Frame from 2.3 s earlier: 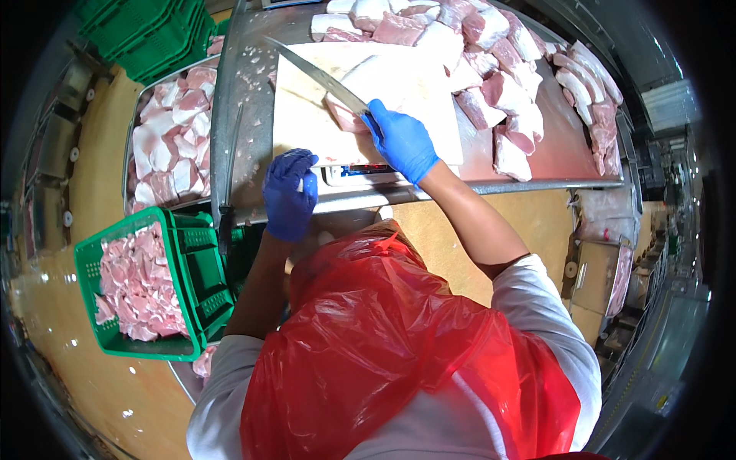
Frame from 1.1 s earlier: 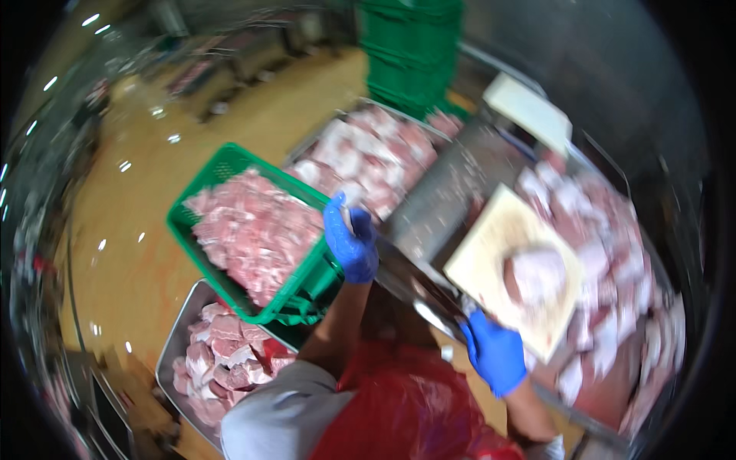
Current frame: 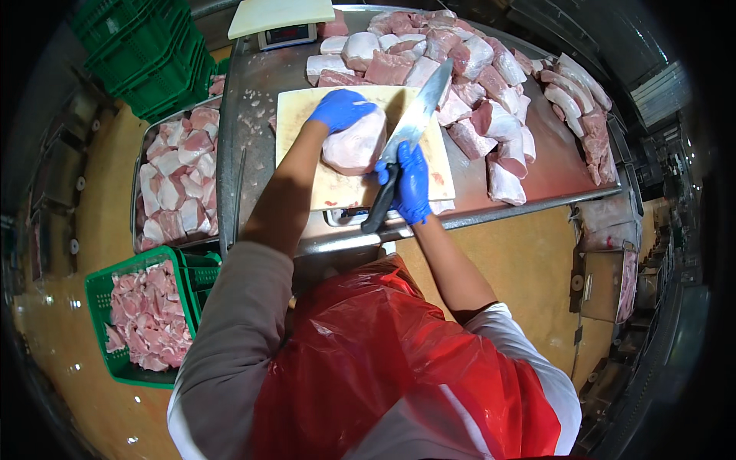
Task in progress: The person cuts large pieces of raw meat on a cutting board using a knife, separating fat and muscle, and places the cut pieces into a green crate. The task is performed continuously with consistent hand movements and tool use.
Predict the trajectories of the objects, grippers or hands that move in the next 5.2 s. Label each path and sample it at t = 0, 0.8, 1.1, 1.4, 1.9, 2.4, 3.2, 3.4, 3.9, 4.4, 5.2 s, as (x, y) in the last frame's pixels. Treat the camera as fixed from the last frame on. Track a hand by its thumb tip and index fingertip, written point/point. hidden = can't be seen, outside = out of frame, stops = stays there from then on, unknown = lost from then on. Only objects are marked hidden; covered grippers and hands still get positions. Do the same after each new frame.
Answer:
large black-handled knife: (408, 138) (377, 136) (395, 97) (316, 128) (419, 198) (388, 190) (394, 125) (406, 110) (358, 151) (334, 150) (329, 160)
fat-capped pork chunk: (354, 140) (329, 153) (344, 150) (344, 150) (344, 150) (344, 150) (347, 149) stops
left hand: (369, 108)/(361, 108) (322, 165)/(316, 172) (330, 178)/(326, 178) (340, 175)/(334, 178) (314, 193)/(308, 188) (313, 197)/(308, 190) (328, 142)/(330, 126) (321, 173)/(321, 160) (331, 173)/(332, 170) (323, 176)/(322, 172) (324, 176)/(318, 174)
right hand: (405, 140)/(394, 145) (373, 141)/(367, 140) (392, 125)/(390, 125) (348, 161)/(351, 153) (461, 224)/(457, 215) (432, 208)/(424, 198) (396, 127)/(390, 130) (400, 128)/(396, 133) (380, 195)/(387, 189) (365, 192)/(368, 182) (357, 202)/(361, 184)

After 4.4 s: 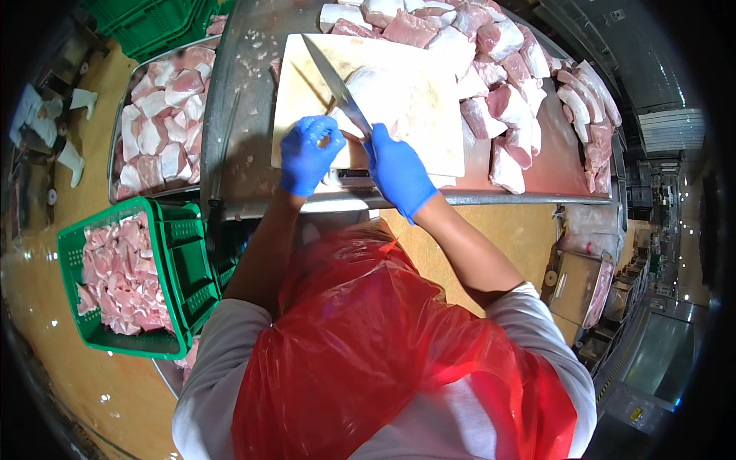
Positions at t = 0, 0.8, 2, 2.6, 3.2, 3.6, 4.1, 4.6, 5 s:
large black-handled knife: (348, 103) (341, 114) (390, 103) (444, 174) (353, 104) (424, 165) (360, 136) (468, 142) (459, 114)
thin pink pork slice: hidden hidden hidden hidden hidden (350, 141) (337, 151) (126, 264) hidden
left hand: (332, 130)/(332, 126) (332, 131)/(326, 127) (362, 165)/(372, 142) (313, 159)/(315, 147) (372, 140)/(369, 142) (352, 157)/(348, 159) (329, 170)/(323, 170) (117, 262)/(109, 260) (240, 85)/(242, 70)
right hand: (375, 155)/(380, 145) (365, 165)/(372, 146) (404, 135)/(409, 130) (476, 194)/(482, 190) (388, 142)/(396, 135) (457, 190)/(460, 182) (407, 168)/(405, 159) (462, 174)/(460, 173) (456, 119)/(446, 115)

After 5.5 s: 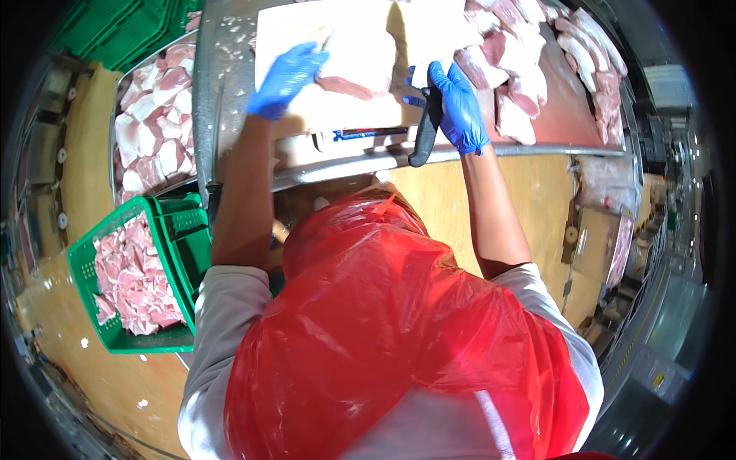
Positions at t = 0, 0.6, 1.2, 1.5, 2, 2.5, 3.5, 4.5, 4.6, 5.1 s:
large black-handled knife: (437, 63) (443, 37) (521, 154) (462, 149) (486, 135) (516, 145) (435, 39) (329, 57) (328, 61) (433, 91)
fat-capped pork chunk: (357, 63) (196, 56) hidden hidden hidden hidden hidden hidden hidden hidden
long fat-capped pork chunk: hidden hidden (482, 99) (439, 111) (450, 111) (489, 117) (360, 45) stops
left hand: (325, 54)/(324, 45) (217, 81)/(200, 62) (465, 57)/(471, 46) (447, 93)/(431, 79) (457, 95)/(430, 101) (492, 102)/(462, 91) (336, 6)/(332, 17) (332, 92)/(331, 88) (331, 95)/(330, 92) (350, 102)/(348, 89)
right hand: (433, 64)/(420, 60) (440, 57)/(421, 45) (519, 158)/(507, 152) (461, 154)/(451, 148) (482, 139)/(472, 131) (507, 149)/(501, 145) (437, 28)/(425, 33) (359, 86)/(364, 77) (366, 95)/(370, 85) (465, 138)/(471, 132)

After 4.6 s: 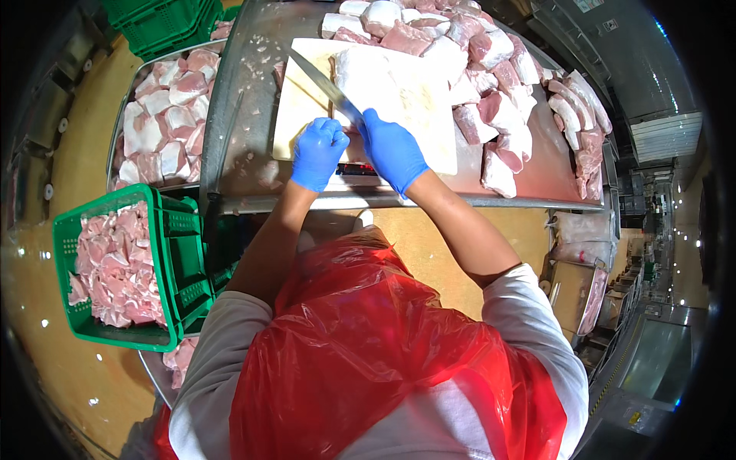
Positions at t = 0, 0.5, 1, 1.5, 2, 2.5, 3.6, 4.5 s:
large black-handled knife: (339, 99) (428, 137) (373, 136) (456, 130) (403, 103) (352, 98) (334, 103) (442, 114)
long fat-capped pork chunk: (374, 83) (374, 83) (374, 83) (374, 83) (358, 93) stops
thin pink pork slice: hidden hidden hidden hidden hidden hidden (329, 124) (117, 252)
left hand: (337, 131)/(336, 128) (354, 139)/(354, 127) (351, 141)/(349, 139) (127, 235)/(123, 233) (327, 95)/(318, 65) (366, 139)/(365, 128) (337, 133)/(321, 120) (230, 107)/(232, 91)
right hand: (368, 135)/(373, 126) (452, 182)/(458, 176) (410, 168)/(410, 158) (456, 154)/(454, 157) (404, 113)/(396, 119) (383, 124)/(389, 118) (366, 139)/(371, 127) (436, 116)/(442, 99)

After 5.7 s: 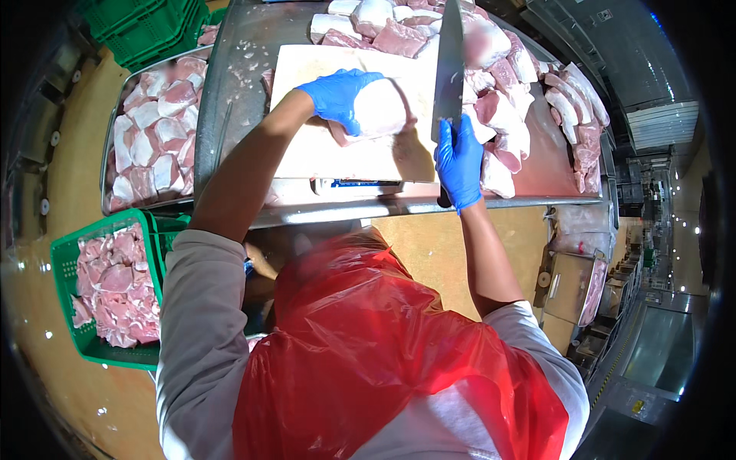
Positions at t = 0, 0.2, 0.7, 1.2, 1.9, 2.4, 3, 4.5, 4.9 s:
large black-handled knife: (449, 98) (389, 115) (377, 146) (331, 150) (434, 102) (448, 101) (353, 103) (382, 190) (356, 125)
small pork trimming: hidden hidden (355, 143) (298, 132) hidden hidden hidden hidden hidden
fat-edged pork slice: hidden hidden hidden hidden hidden hidden (334, 113) (313, 146) (309, 205)
left hand: (356, 129)/(376, 75) (354, 143)/(341, 97) (308, 176)/(313, 168) (325, 146)/(272, 111) (164, 197)/(147, 188) (329, 118)/(327, 100) (300, 125)/(302, 113) (305, 143)/(292, 124) (294, 196)/(298, 182)
right hand: (442, 119)/(446, 117) (406, 155)/(413, 150) (420, 173)/(415, 157) (375, 197)/(386, 188) (424, 103)/(421, 104) (441, 110)/(434, 112) (357, 144)/(363, 137) (416, 241)/(419, 233) (376, 173)/(381, 164)

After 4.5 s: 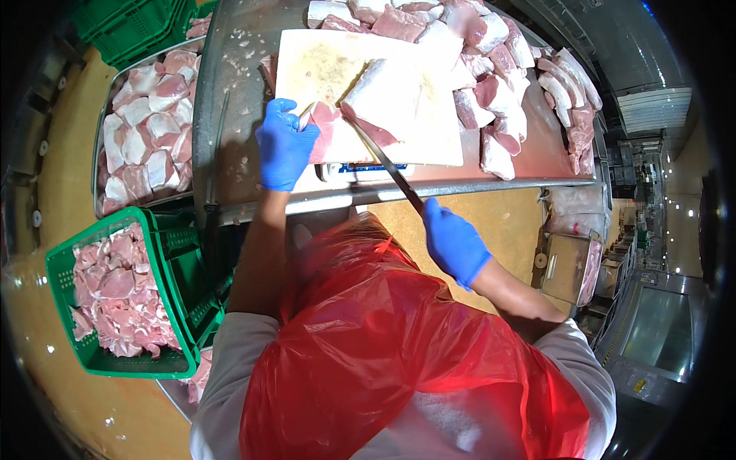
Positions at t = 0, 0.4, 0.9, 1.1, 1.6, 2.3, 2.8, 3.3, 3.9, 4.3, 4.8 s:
large black-handled knife: (393, 172) (369, 107) (364, 115) (380, 136) (416, 121) (280, 121) (381, 66) (453, 89) (362, 93) (398, 169) (411, 103)
fat-edged pork slice: (321, 130) (322, 190) hidden hidden hidden hidden hidden hidden hidden hidden hidden
thin pink pork slice: hidden hidden (379, 137) (379, 137) (389, 91) (184, 110) (152, 138) hidden hidden hidden hidden
left hand: (312, 127)/(299, 108) (306, 182)/(309, 167) (117, 254)/(109, 241) (184, 188)/(180, 172) (395, 154)/(362, 115) (192, 119)/(191, 120) (138, 143)/(133, 149) (247, 134)/(243, 116) (354, 132)/(354, 127) (332, 132)/(333, 130) (359, 133)/(355, 125)
right hand: (429, 223)/(432, 214) (390, 154)/(395, 146) (408, 145)/(410, 135) (427, 159)/(427, 147) (442, 161)/(448, 156) (335, 147)/(340, 130) (404, 99)/(404, 86) (442, 92)/(439, 97) (387, 139)/(388, 130) (436, 212)/(436, 201) (423, 156)/(431, 150)

